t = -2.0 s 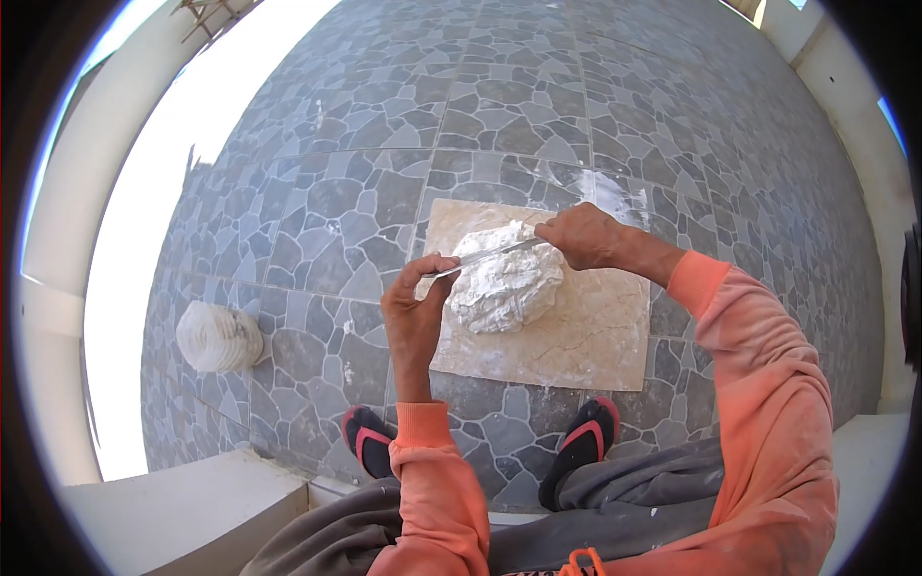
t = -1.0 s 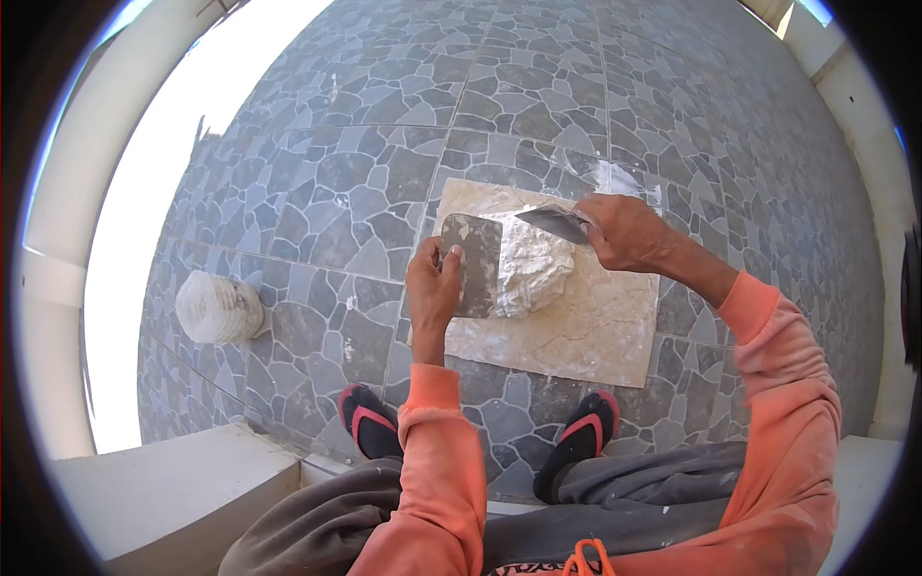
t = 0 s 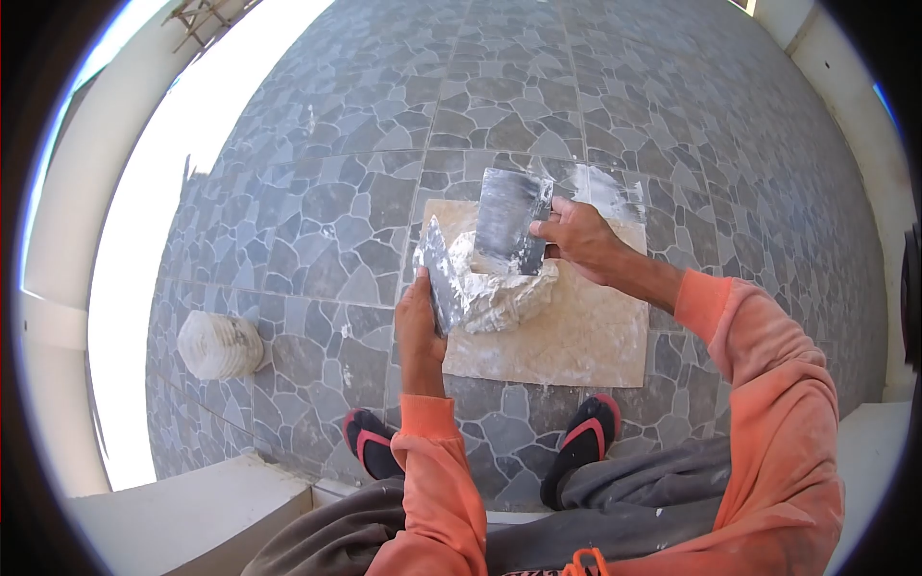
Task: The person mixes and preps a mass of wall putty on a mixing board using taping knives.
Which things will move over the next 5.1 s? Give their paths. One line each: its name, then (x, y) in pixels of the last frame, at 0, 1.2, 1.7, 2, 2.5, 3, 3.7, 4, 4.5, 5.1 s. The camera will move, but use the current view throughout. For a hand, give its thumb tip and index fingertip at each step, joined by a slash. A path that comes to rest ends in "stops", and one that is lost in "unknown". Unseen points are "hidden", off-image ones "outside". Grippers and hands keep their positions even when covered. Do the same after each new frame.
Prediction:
plain metal scraper blade: (439, 276) (456, 258) (462, 272) (467, 278) (459, 284) (462, 278) (458, 291) (509, 302) (487, 306) (432, 275)
black-handled taping knife: (513, 220) (526, 229) (545, 209) (552, 234) (507, 272) (501, 238) (519, 249) (512, 235) (528, 279) (507, 209)
left hand: (420, 264)/(439, 268) (450, 260)/(435, 257) (457, 282)/(453, 274) (452, 292)/(449, 289) (440, 300)/(444, 301) (439, 294)/(436, 293) (433, 281)/(444, 282) (484, 276)/(499, 281) (465, 278)/(476, 279) (413, 268)/(423, 272)
right hand: (534, 226)/(532, 224) (543, 233)/(543, 229) (584, 210)/(576, 202) (591, 249)/(578, 241) (568, 265)/(552, 264) (551, 240)/(536, 234) (525, 214)/(521, 235) (519, 214)/(517, 230) (525, 258)/(531, 268) (536, 207)/(521, 197)

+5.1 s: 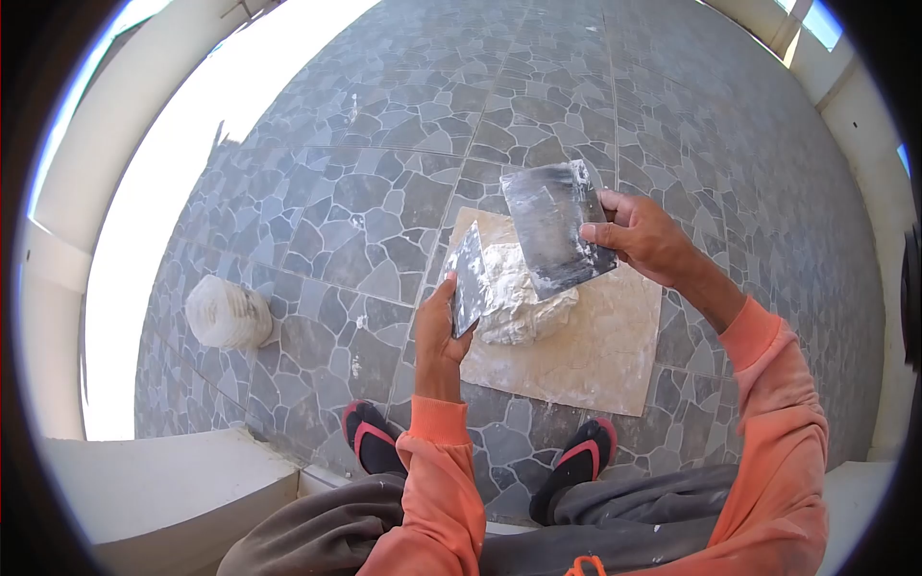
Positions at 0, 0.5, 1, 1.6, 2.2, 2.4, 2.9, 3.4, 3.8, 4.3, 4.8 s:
plain metal scraper blade: (467, 279) (519, 227) (479, 271) (479, 233) (506, 287) (543, 307) (510, 296) (559, 307) (553, 280) (544, 314) (489, 269)
black-handled taping knife: (558, 228) (481, 307) (547, 244) (514, 290) (558, 200) (551, 212) (556, 260) (552, 226) (579, 221) (552, 271) (588, 294)
left hand: (450, 270)/(459, 276) (472, 275)/(503, 254) (455, 259)/(477, 259) (463, 266)/(491, 256) (491, 267)/(503, 275) (530, 283)/(547, 282) (488, 270)/(503, 266) (528, 275)/(538, 276) (515, 267)/(518, 266) (522, 278)/(526, 277) (460, 257)/(468, 255)
right hand: (587, 230)/(570, 219) (543, 321)/(506, 304) (594, 263)/(565, 244) (564, 312)/(533, 296) (590, 173)/(580, 200) (580, 184)/(574, 219) (574, 231)/(578, 264) (574, 200)/(576, 250) (579, 221)/(590, 255) (560, 235)/(567, 280) (588, 258)/(610, 282)

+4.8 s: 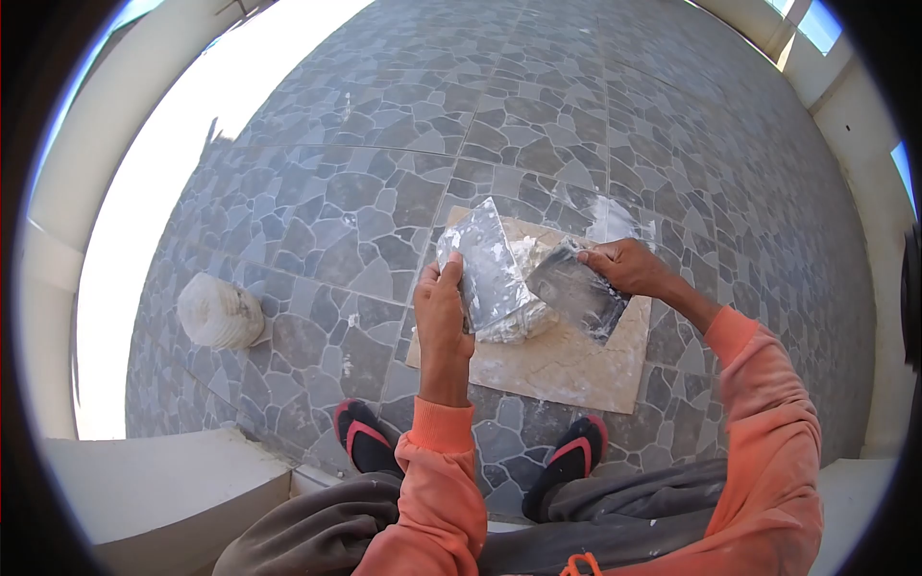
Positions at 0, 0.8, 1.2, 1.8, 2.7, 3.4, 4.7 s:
plain metal scraper blade: (483, 266) (456, 269) (446, 268) (455, 264) (442, 258) (473, 262) (485, 267)
black-handled taping knife: (579, 291) (556, 237) (558, 242) (523, 231) (583, 204) (510, 202) (512, 210)
left hand: (453, 254)/(461, 252) (427, 256)/(426, 260) (418, 256)/(418, 260) (422, 257)/(430, 258) (407, 244)/(405, 248) (450, 246)/(443, 251) (463, 249)/(451, 250)
right hand: (579, 255)/(601, 280) (580, 244)/(571, 226) (578, 249)/(565, 230) (558, 249)/(534, 222) (598, 225)/(570, 190) (559, 223)/(525, 197) (558, 224)/(528, 203)

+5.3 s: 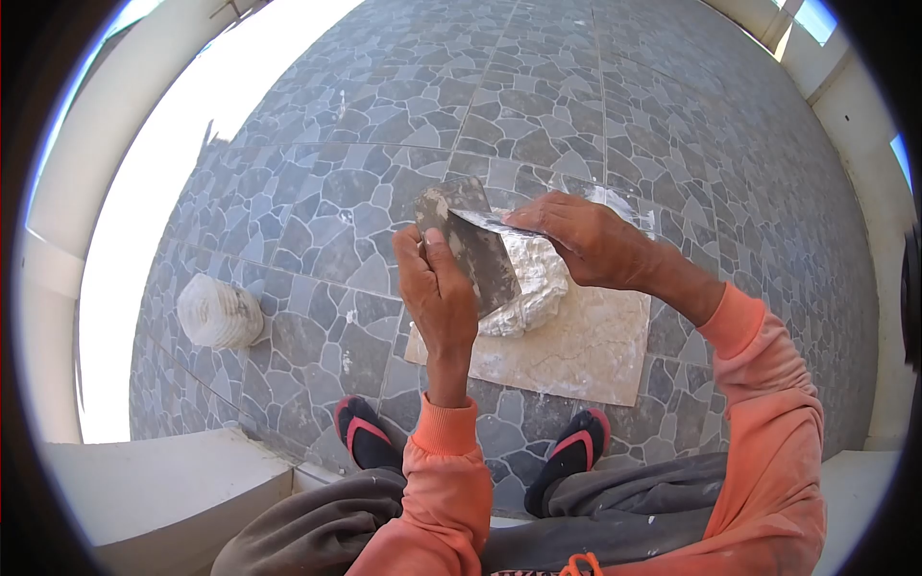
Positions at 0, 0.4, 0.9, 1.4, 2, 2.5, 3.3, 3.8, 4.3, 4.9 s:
plain metal scraper blade: (465, 249) (443, 228) (428, 235) (458, 262) (430, 237) (436, 234) (463, 267) (430, 255) (435, 262) (479, 257)
black-handled taping knife: (500, 226) (509, 270) (536, 262) (504, 248) (531, 219) (506, 269) (520, 242) (544, 251) (494, 284) (524, 263)
left hand: (430, 233)/(435, 239) (406, 217)/(414, 224) (392, 223)/(387, 226) (443, 251)/(444, 253) (407, 225)/(394, 226) (410, 227)/(403, 226) (442, 259)/(441, 263) (409, 247)/(393, 250) (426, 253)/(401, 251) (476, 255)/(464, 229)
right hand: (542, 241)/(512, 220) (551, 277)/(513, 268) (569, 269)/(548, 255) (536, 263)/(506, 240) (561, 238)/(529, 213) (548, 273)/(513, 269) (550, 261)/(525, 235) (571, 268)/(551, 246) (526, 313)/(514, 294) (550, 263)/(546, 257)

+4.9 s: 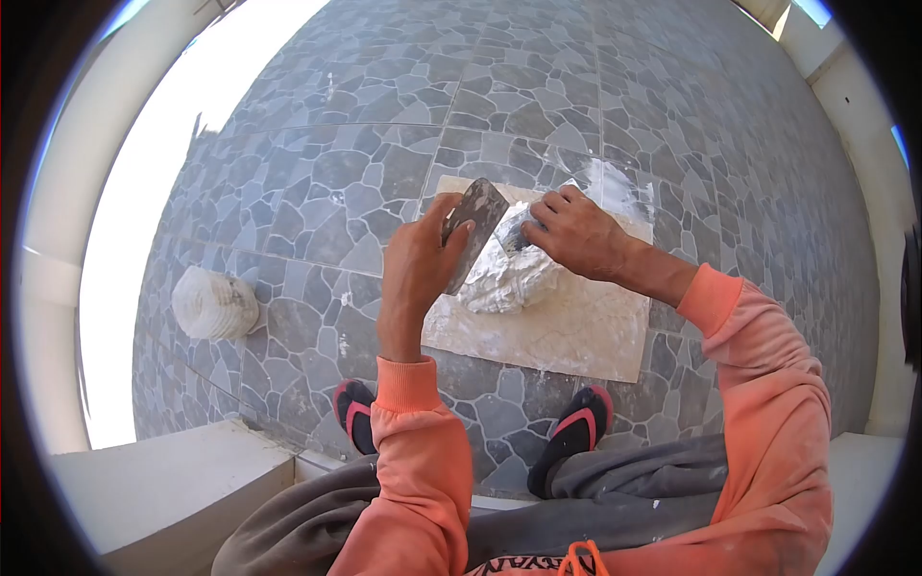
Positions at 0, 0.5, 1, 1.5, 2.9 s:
plain metal scraper blade: (471, 230) (469, 172) (405, 249) (424, 337) (436, 352)
black-handled taping knife: (519, 236) (578, 219) (665, 280) (565, 316) (566, 319)
left hand: (467, 228)/(454, 202) (475, 155)/(476, 126) (408, 238)/(423, 207) (424, 331)/(425, 305) (443, 344)/(443, 319)
right hand: (546, 235)/(542, 229) (601, 232)/(595, 225) (681, 268)/(666, 264) (580, 333)/(571, 313) (556, 334)/(553, 314)

